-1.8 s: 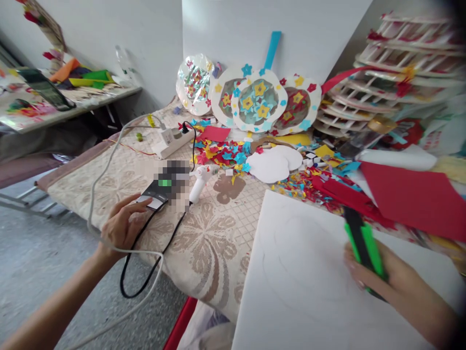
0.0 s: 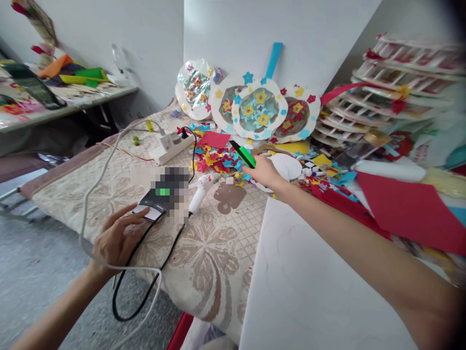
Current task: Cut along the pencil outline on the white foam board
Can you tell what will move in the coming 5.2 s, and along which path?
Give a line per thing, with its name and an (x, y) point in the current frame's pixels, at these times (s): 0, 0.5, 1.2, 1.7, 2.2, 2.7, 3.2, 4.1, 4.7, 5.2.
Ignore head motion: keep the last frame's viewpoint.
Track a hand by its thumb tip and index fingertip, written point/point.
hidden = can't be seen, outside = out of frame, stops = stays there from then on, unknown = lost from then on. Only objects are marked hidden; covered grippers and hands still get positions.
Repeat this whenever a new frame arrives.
green and black utility knife: (245, 156) (239, 172) (258, 156) (291, 194) (352, 241) (363, 279) (354, 272) (355, 271) (353, 267) (353, 267)
right hand: (244, 168)/(247, 171) (243, 182)/(243, 181) (255, 171)/(255, 172) (274, 198)/(277, 199) (327, 239)/(323, 236) (337, 274)/(329, 268) (335, 269)/(327, 263) (336, 261)/(328, 253) (335, 260)/(326, 255) (335, 260)/(325, 256)

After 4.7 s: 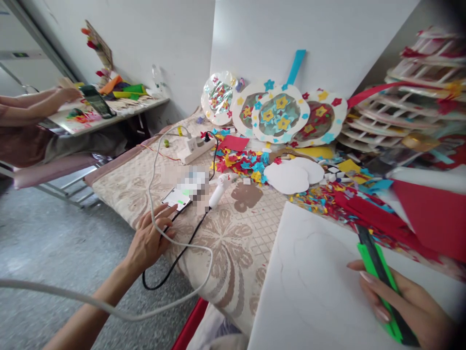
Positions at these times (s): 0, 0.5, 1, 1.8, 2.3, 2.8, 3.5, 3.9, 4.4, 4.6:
green and black utility knife: (382, 282) (382, 282) (381, 283) (383, 284) (378, 285) (374, 283) (420, 315) outside outside outside
white foam board with pencil outlines: (346, 303) (346, 303) (346, 303) (346, 303) (346, 303) (346, 303) (346, 303) outside outside outside
left hand: (172, 230)/(172, 229) (173, 230)/(173, 229) (184, 191)/(179, 179) (200, 187)/(188, 169) unknown
right hand: (359, 270)/(349, 266) (358, 271)/(349, 268) (359, 271)/(351, 265) (359, 270)/(350, 267) (371, 290)/(354, 279) (374, 289)/(355, 269) (418, 313)/(394, 294) outside/(449, 303) outside/(429, 307) (452, 348)/(431, 318)

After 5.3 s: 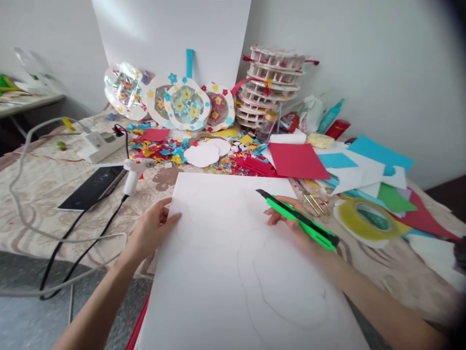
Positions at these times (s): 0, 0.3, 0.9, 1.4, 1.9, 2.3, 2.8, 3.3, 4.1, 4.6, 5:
green and black utility knife: (299, 220) (332, 215) (321, 214) (355, 227) (355, 242) (354, 246) (317, 211) (337, 215) (371, 224) (361, 231) (300, 226)
white foam board with pencil outlines: (240, 253) (238, 252) (242, 252) (237, 251) (245, 252) (242, 252) (234, 256) (229, 255) (246, 263) (247, 259) (246, 256)
yellowish tape roll: (368, 220) (368, 220) (368, 220) (368, 220) (368, 220) (368, 220) (368, 220) (368, 220) (371, 208) (382, 215) (382, 215)
left hand: (180, 213)/(174, 201) (180, 213)/(173, 202) (181, 233)/(177, 213) (182, 252)/(179, 249) (165, 262)/(158, 255) (165, 271)/(156, 268) (163, 272)/(150, 258) (156, 272)/(151, 250) (177, 266)/(172, 245) stops
right hand: (294, 221)/(279, 203) (308, 204)/(304, 204) (301, 206)/(298, 203) (330, 213)/(328, 211) (326, 226)/(323, 219) (326, 229)/(323, 222) (316, 206)/(316, 196) unknown

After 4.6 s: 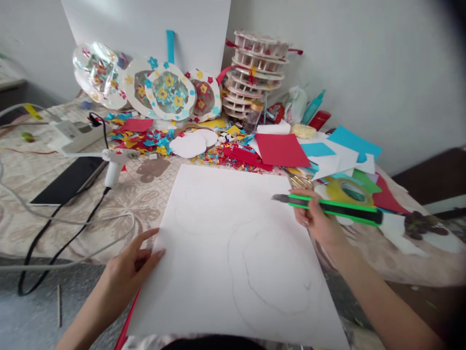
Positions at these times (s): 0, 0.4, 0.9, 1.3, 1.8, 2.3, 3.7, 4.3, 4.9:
green and black utility knife: (329, 208) (278, 207) (264, 206) (264, 206) (264, 206) (263, 205) (303, 168) (305, 189) (300, 197)
left hand: (163, 251)/(159, 235) (164, 249)/(160, 232) (153, 245)/(149, 233) (176, 228)/(175, 229) (182, 197)/(179, 194) (177, 193)/(176, 197) (177, 193)/(178, 200) (176, 192)/(179, 200) (165, 191)/(161, 186)
right hand: (308, 196)/(292, 197) (258, 209)/(253, 209) (248, 207)/(245, 209) (249, 205)/(244, 208) (249, 205)/(244, 208) (249, 205)/(244, 207) (303, 159)/(285, 162) (289, 182)/(286, 191) (287, 190)/(279, 196)

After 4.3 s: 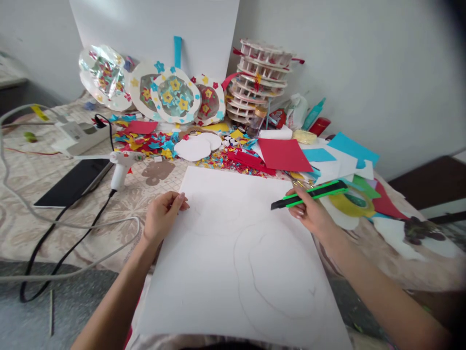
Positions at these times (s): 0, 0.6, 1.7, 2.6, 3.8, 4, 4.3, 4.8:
green and black utility knife: (311, 194) (307, 202) (313, 221) (319, 222) (287, 214) (286, 213) (290, 209) (286, 205)
white foam board with pencil outlines: (239, 245) (239, 246) (242, 245) (240, 248) (235, 238) (234, 237) (236, 233) (236, 233)
left hand: (184, 196)/(185, 203) (173, 194)/(168, 189) outside/(246, 279) (218, 317)/(237, 283) (213, 288)/(223, 248) (244, 272)/(241, 235) stops
right hand: (296, 187)/(292, 196) (294, 195)/(285, 200) (294, 216)/(285, 211) (299, 222)/(284, 216) (263, 220)/(254, 213) (265, 220)/(256, 215) (269, 221)/(260, 216) (270, 221)/(258, 218)

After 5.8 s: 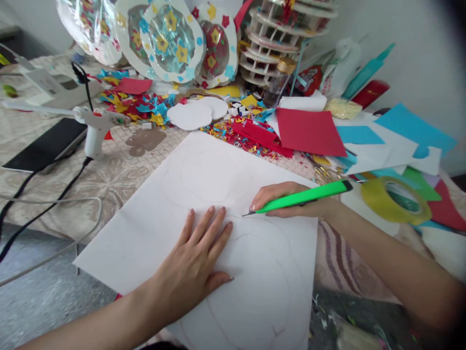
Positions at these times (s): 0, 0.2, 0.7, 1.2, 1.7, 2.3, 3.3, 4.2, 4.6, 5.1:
green and black utility knife: (300, 198) (300, 198) (299, 196) (306, 197) (326, 211) (348, 215) (307, 212) (306, 205) (311, 206) (320, 210)
right hand: (271, 217)/(254, 212) (271, 217)/(255, 212) (273, 215)/(257, 210) (282, 215)/(265, 208) (291, 220)/(278, 212) (303, 217)/(295, 209) (272, 222)/(259, 213) (279, 220)/(259, 212) (284, 220)/(265, 211) (289, 221)/(274, 212)

